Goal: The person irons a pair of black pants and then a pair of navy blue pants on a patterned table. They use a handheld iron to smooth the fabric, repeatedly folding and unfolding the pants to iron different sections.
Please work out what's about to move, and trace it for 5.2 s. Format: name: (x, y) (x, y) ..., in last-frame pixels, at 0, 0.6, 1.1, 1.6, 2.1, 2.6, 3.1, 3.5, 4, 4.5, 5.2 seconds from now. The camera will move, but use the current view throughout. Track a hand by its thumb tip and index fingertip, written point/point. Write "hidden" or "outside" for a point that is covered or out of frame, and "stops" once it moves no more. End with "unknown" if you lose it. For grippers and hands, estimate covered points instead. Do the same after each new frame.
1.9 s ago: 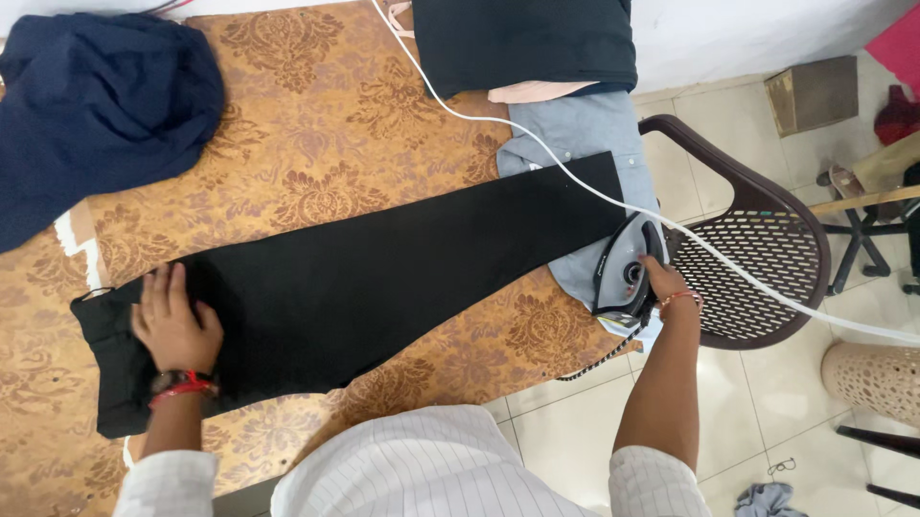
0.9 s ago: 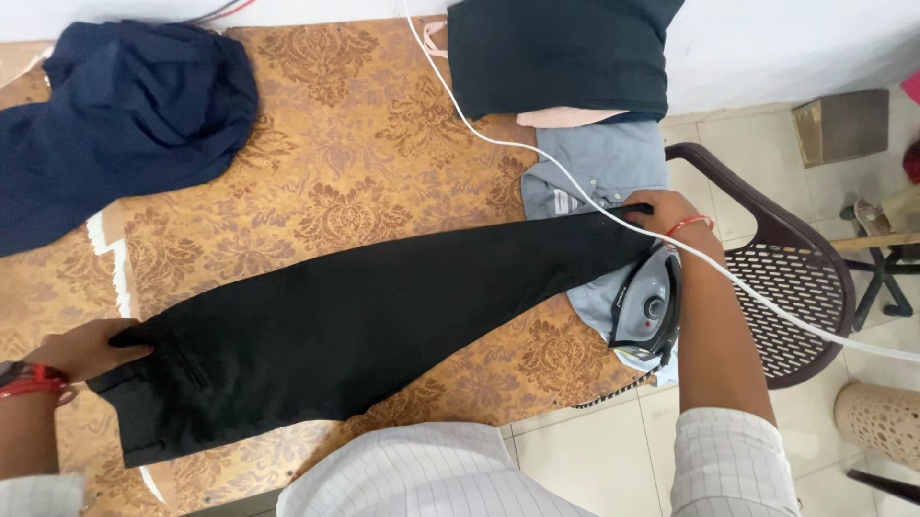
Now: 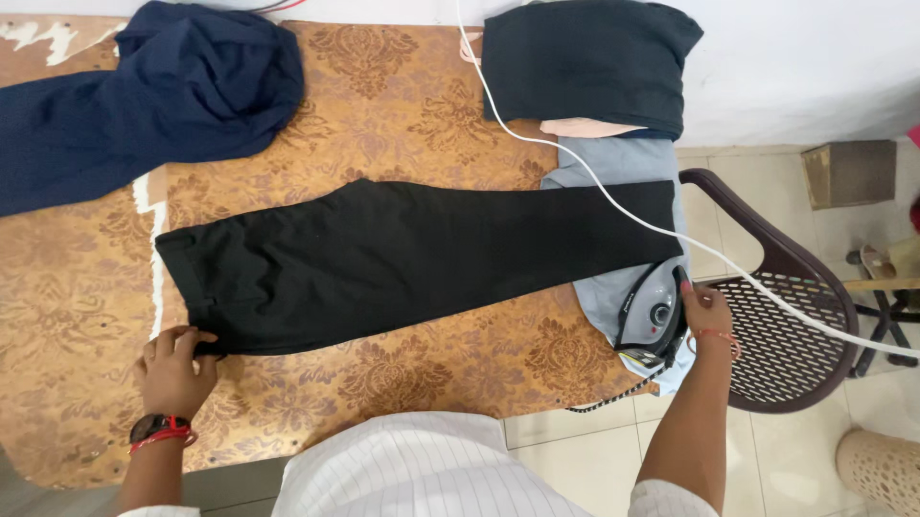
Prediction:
black pants: (417, 256) (401, 255) (401, 255) (401, 255) (401, 255) (401, 255) (401, 255) (401, 255) (401, 255) (401, 255) (375, 272)
grey and black iron: (654, 312) (506, 306) (288, 299) (317, 283) (355, 276) (455, 255) (502, 243) (258, 309) (338, 273) (434, 247) (457, 268)
left hand: (207, 355)/(208, 338) (210, 314)/(185, 326) (205, 292)/(182, 303) (249, 280)/(240, 254) (298, 282)/(263, 248) (300, 282)/(264, 249) (254, 282)/(246, 258) (200, 290)/(199, 261) (225, 286)/(209, 262) (232, 286)/(211, 257) (189, 317)/(155, 318)
right hand: (684, 281)/(696, 287) (514, 303)/(516, 302) (265, 306)/(296, 290) (296, 288)/(330, 280) (341, 272)/(366, 274) (454, 240)/(469, 251) (483, 225)/(500, 238) (239, 312)/(274, 294) (318, 268)/(347, 270) (427, 232)/(447, 245) (444, 253)/(467, 261)

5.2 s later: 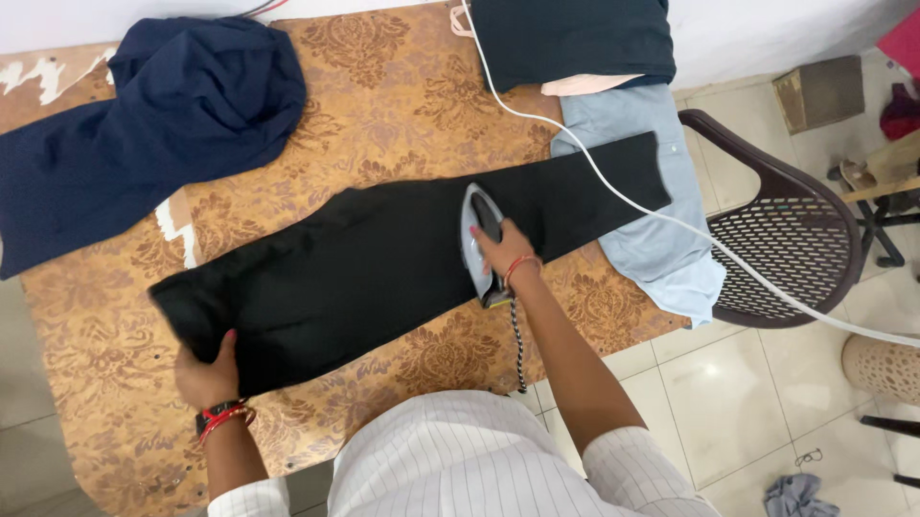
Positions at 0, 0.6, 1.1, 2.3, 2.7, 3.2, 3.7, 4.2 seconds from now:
black pants: (402, 258) (381, 253) (381, 253) (381, 253) (381, 253) (381, 253) (381, 253) (363, 272)
grey and black iron: (486, 241) (514, 241) (510, 248) (586, 207) (613, 186) (653, 190) (596, 292) (586, 290)
left hand: (231, 330)/(198, 335) (394, 264)/(375, 235) (394, 261)/(375, 232) (393, 260)/(375, 231) (391, 261)/(373, 231) (389, 263)/(372, 232) (388, 264)/(372, 234) (367, 303)/(360, 278)
right hand: (473, 228)/(493, 233) (506, 232)/(519, 241) (508, 235)/(523, 233) (583, 195)/(596, 206) (608, 171)/(618, 188) (653, 167)/(673, 185) (592, 302)/(603, 288) (620, 211)/(619, 222)

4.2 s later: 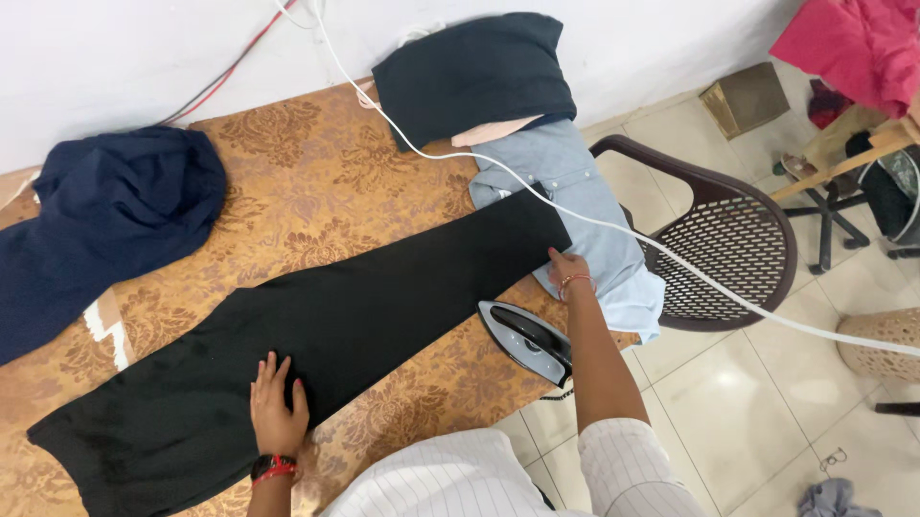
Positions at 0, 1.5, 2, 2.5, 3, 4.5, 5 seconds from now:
black pants: (302, 345) (322, 324) (503, 76) (465, 60) stops
navy blue pants: (108, 215) (108, 215) (108, 215) (108, 215) (108, 215) (292, 316) (314, 314)
left hand: (296, 380)/(286, 356) (219, 351)/(214, 353) (390, 75)/(371, 71) (280, 192)/(259, 188) (119, 230)/(70, 241) (281, 373)/(292, 372) (159, 391)/(154, 375)
right hand: (549, 243)/(552, 252) (411, 261)/(407, 252) (633, 46)/(647, 31) (481, 171)/(487, 148) (335, 316)/(329, 251) (377, 294)/(378, 299) (487, 300)/(487, 294)

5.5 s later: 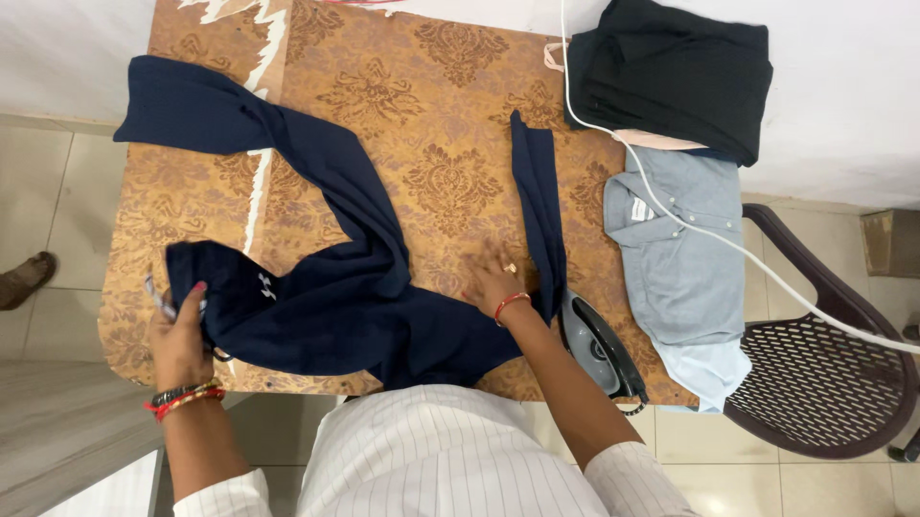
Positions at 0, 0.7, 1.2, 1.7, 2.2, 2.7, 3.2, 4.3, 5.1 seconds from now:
navy blue pants: (352, 309) (360, 308) (343, 296) (356, 308) (326, 311) (308, 306) (327, 268) (348, 212) (352, 215)
left hand: (202, 287)/(197, 277) (213, 301)/(217, 278) (238, 287)/(243, 275) (135, 276)/(127, 264) (105, 269)/(103, 267) (77, 264)/(69, 268) (118, 254)/(113, 259) unknown
right hand: (466, 290)/(472, 250) (452, 240)/(466, 213) (342, 221)/(359, 195) (543, 264)/(541, 272) (563, 235)/(594, 228) (584, 220)/(592, 226) (685, 265)/(689, 274) (715, 186)/(724, 184) (711, 188)/(709, 194)

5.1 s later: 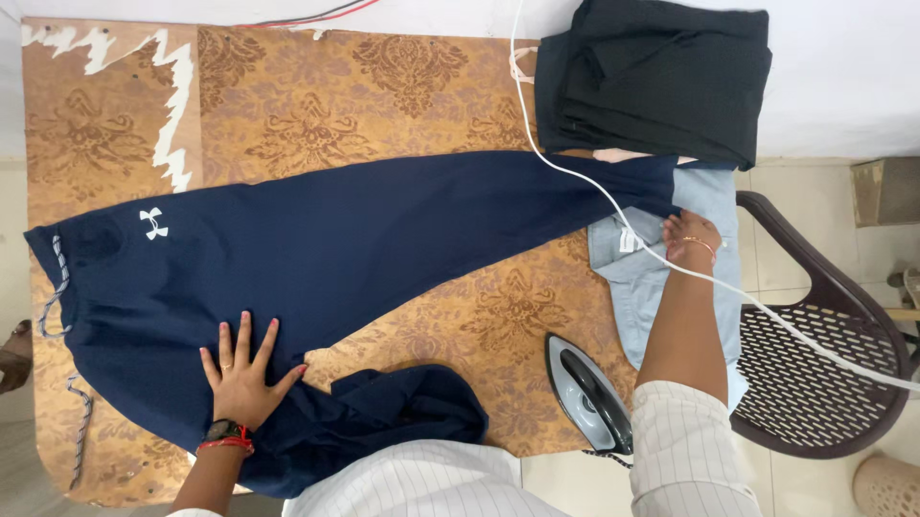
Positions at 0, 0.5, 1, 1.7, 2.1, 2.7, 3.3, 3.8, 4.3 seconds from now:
grey and black iron: (586, 393) (586, 393) (562, 419) (177, 334) (199, 304) (472, 275) (374, 265) (523, 277) (574, 290)
navy blue pants: (309, 273) (292, 298) stops
left hand: (300, 366)/(272, 321) (283, 396)/(273, 357) (179, 356)/(145, 337) (149, 287)/(130, 259) (166, 287)/(122, 257) (175, 283)/(133, 249) (324, 284)/(288, 241) (323, 284)/(292, 238) (374, 287)/(351, 245)
right hand: (689, 203)/(687, 206) (716, 283)/(726, 282) (557, 409)/(576, 407) (156, 328)/(208, 310) (190, 295)/(234, 291) (464, 247)/(486, 260) (366, 254)/(394, 258) (525, 256)/(544, 268) (564, 278)/(590, 281)

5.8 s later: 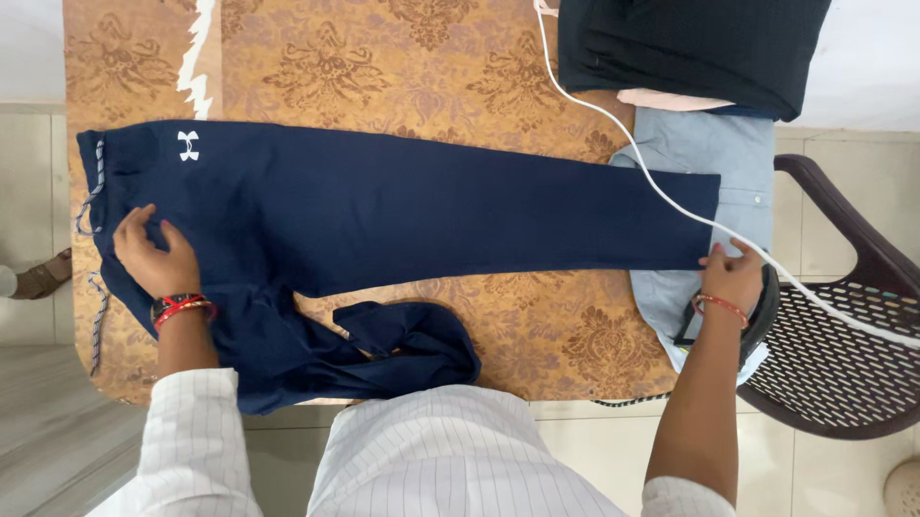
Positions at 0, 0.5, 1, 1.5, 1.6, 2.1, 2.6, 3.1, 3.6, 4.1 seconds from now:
grey and black iron: (740, 316) (740, 316) (740, 316) (740, 316) (740, 316) (740, 316) (740, 316) (740, 316) (740, 316) (717, 340)
navy blue pants: (331, 223) (311, 211) (319, 197) (325, 155) (325, 155) (328, 182) (347, 170) (338, 156) (349, 170) (343, 179)
left hand: (167, 227)/(155, 211) (129, 161)/(90, 113) (120, 119)/(116, 110) (129, 157)/(80, 124) (119, 218)/(71, 206) (185, 280)/(192, 286) (230, 241)/(259, 252) (103, 219)/(121, 200) (161, 294)/(179, 295) (166, 304)/(161, 305)
right hand: (719, 253)/(738, 249) (698, 208)/(721, 207) (782, 159)/(780, 167) (559, 234)/(564, 225) (459, 298)/(465, 284) (629, 280)/(632, 279) (706, 264)/(691, 259) (772, 181)/(760, 186) (769, 253)/(772, 265) (741, 324)/(741, 344)

